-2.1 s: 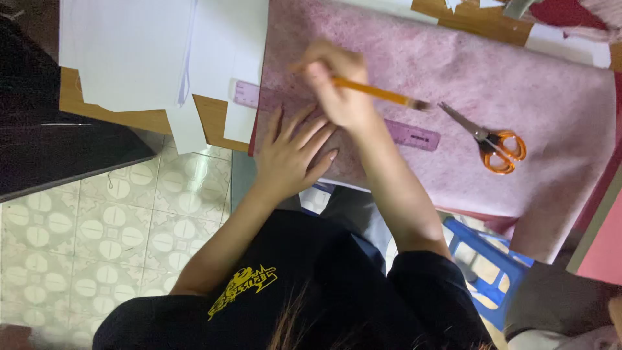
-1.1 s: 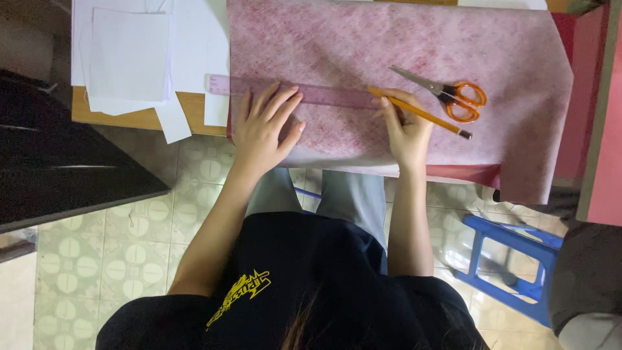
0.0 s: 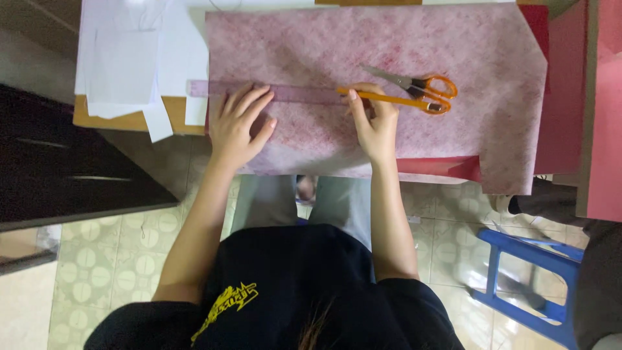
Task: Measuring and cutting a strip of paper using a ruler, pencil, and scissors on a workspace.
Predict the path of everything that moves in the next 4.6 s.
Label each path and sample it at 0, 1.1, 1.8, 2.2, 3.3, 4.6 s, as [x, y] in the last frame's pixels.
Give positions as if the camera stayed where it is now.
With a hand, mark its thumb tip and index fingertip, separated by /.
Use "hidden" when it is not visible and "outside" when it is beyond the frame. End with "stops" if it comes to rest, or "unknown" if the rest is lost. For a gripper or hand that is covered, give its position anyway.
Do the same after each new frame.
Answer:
orange pencil: [389, 99] [394, 106] [382, 98] [331, 87] [267, 71] [354, 118]
clear purple ruler: [282, 93] [273, 93] [267, 91] [263, 84] [256, 71] [277, 97]
left hand: [276, 121]/[276, 94] [274, 120]/[278, 98] [274, 123]/[278, 101] [289, 139]/[282, 102] [291, 135]/[284, 109] [290, 139]/[285, 103]
right hand: [352, 92]/[349, 88] [373, 93]/[364, 91] [352, 85]/[357, 84] [287, 91]/[299, 86] [224, 71]/[236, 78] [331, 108]/[348, 111]

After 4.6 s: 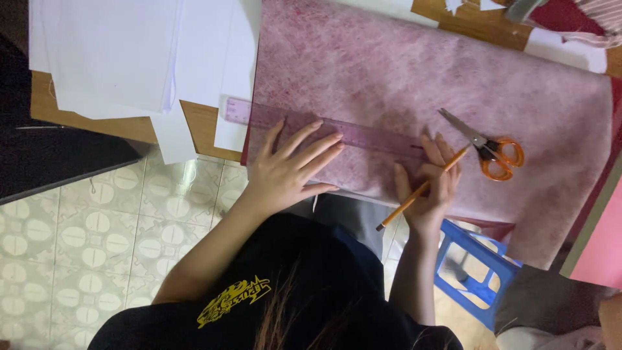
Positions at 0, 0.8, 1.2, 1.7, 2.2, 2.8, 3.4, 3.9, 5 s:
orange pencil: [424, 187] [454, 186] [376, 111] [368, 116] [382, 118] [389, 120] [388, 121] [378, 120] [377, 170]
angular white paper pattern piece: [112, 51] [112, 51] [112, 51] [112, 51] [112, 51] [112, 51] [112, 51] [146, 48] [299, 106]
left hand: [339, 186]/[344, 146] [341, 186]/[346, 147] [339, 186]/[342, 149] [337, 188]/[338, 150] [311, 179]/[319, 170] [173, 96]/[149, 70] [191, 112]/[168, 83] [136, 80]/[32, 29] [254, 133]/[242, 111]
right hand: [395, 163]/[417, 176] [443, 153]/[444, 149] [327, 97]/[338, 96] [332, 90]/[333, 112] [355, 84]/[349, 105] [366, 83]/[359, 104] [362, 85]/[356, 100] [352, 85]/[352, 87] [328, 134]/[331, 129]

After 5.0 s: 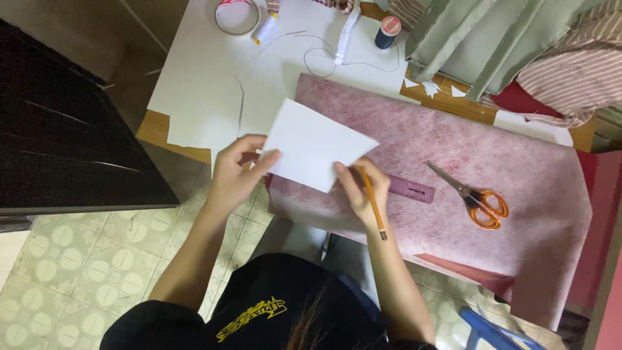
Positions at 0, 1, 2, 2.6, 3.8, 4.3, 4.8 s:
orange pencil: [372, 199] [407, 211] [403, 201] [417, 204] [397, 173] stops
long white paper strip: [225, 126] [225, 126] [225, 126] [225, 126] [209, 94] [195, 102] [169, 132]
angular white paper pattern piece: [315, 144] [371, 142] [359, 139] [340, 106] stops
white paper piece with rounded corners: hidden [191, 99] [351, 132] hidden hidden hidden hidden
left hand: [281, 155]/[275, 142] [167, 102]/[161, 109] [330, 132]/[324, 115] [322, 96]/[304, 67] [211, 166]/[193, 145] [203, 186]/[196, 162] [171, 217]/[174, 191]
right hand: [335, 168]/[338, 164] [390, 172]/[392, 176] [389, 175]/[387, 166] [435, 190]/[425, 170] [398, 177]/[405, 159] stops

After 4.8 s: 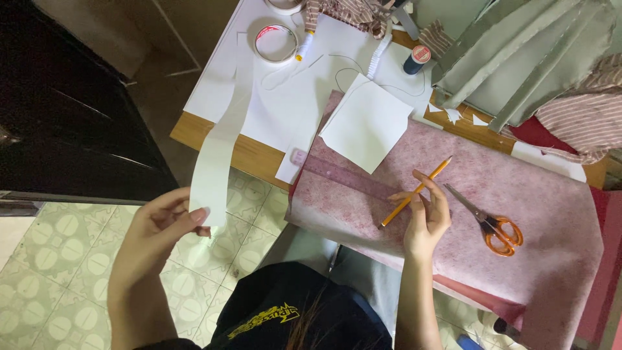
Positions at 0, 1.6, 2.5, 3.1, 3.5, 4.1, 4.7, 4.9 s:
orange pencil: [416, 192] [442, 180] outside hidden hidden hidden hidden hidden
orange-handled scissors: [485, 220] [485, 220] [485, 220] [490, 225] [500, 237] [382, 312] [368, 306] [367, 306]
long white paper strip: [224, 134] [181, 14] [372, 145] [371, 155] [372, 152] [374, 167] [374, 172] [377, 173]
left hand: [204, 215]/[208, 190] [20, 171]/[73, 162] [335, 247]/[332, 248] [342, 249]/[341, 248] [343, 248]/[346, 245] [351, 245]/[355, 251] [361, 246]/[358, 259] [368, 247]/[367, 258]
right hand: [417, 195]/[424, 180] [440, 184]/[462, 166] [495, 193]/[495, 183] [501, 253]/[498, 232] [507, 261]/[516, 243] [387, 342]/[363, 313] [361, 337]/[353, 305] [359, 335]/[351, 303]

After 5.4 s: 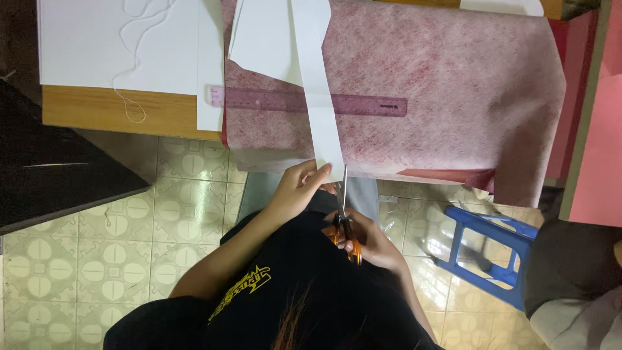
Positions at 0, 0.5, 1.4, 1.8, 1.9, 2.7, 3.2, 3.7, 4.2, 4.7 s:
long white paper strip: [315, 83] [314, 87] [314, 88] [318, 90] [318, 90] [318, 91] [318, 90] [320, 91] [323, 92] [325, 90]
left hand: [334, 166]/[338, 177] [332, 164]/[335, 174] [330, 174]/[334, 178] [336, 175]/[334, 185] [332, 178]/[331, 188] [332, 179]/[319, 195] [331, 180]/[328, 191] [336, 178]/[333, 189] [338, 181]/[333, 194] [334, 183]/[333, 195]
right hand: [342, 245]/[327, 215] [340, 234]/[325, 204] [346, 228]/[326, 206] [345, 226]/[326, 205] [344, 225]/[326, 206] [341, 223]/[327, 207] [340, 224]/[326, 207] [338, 226]/[328, 208] [334, 233]/[331, 210] [329, 239]/[333, 212]

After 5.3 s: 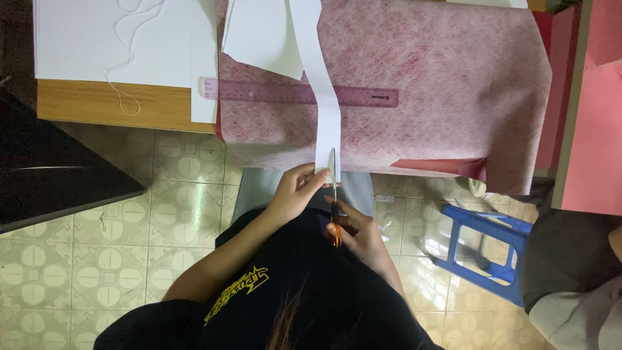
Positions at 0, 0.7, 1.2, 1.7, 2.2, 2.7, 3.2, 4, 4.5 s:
orange-handled scissors: [334, 201] [340, 206] [344, 198] [342, 194] [341, 192] [341, 191] [339, 191] [338, 190] [345, 184]
long white paper strip: [318, 78] [313, 84] [321, 86] [321, 87] [321, 86] [321, 86] [319, 84] [319, 82] [325, 91]
left hand: [329, 172]/[329, 182] [318, 130]/[318, 147] [327, 132]/[326, 146] [328, 132]/[326, 147] [328, 130]/[325, 148] [326, 129]/[329, 139] [326, 129]/[328, 140] [325, 128]/[325, 143] [333, 138]/[326, 158]
right hand: [325, 228]/[329, 201] [334, 235]/[332, 205] [339, 220]/[333, 197] [335, 211]/[331, 194] [334, 210]/[333, 195] [330, 210]/[334, 193] [330, 208]/[334, 192] [327, 207]/[334, 191] [337, 196]/[332, 182]

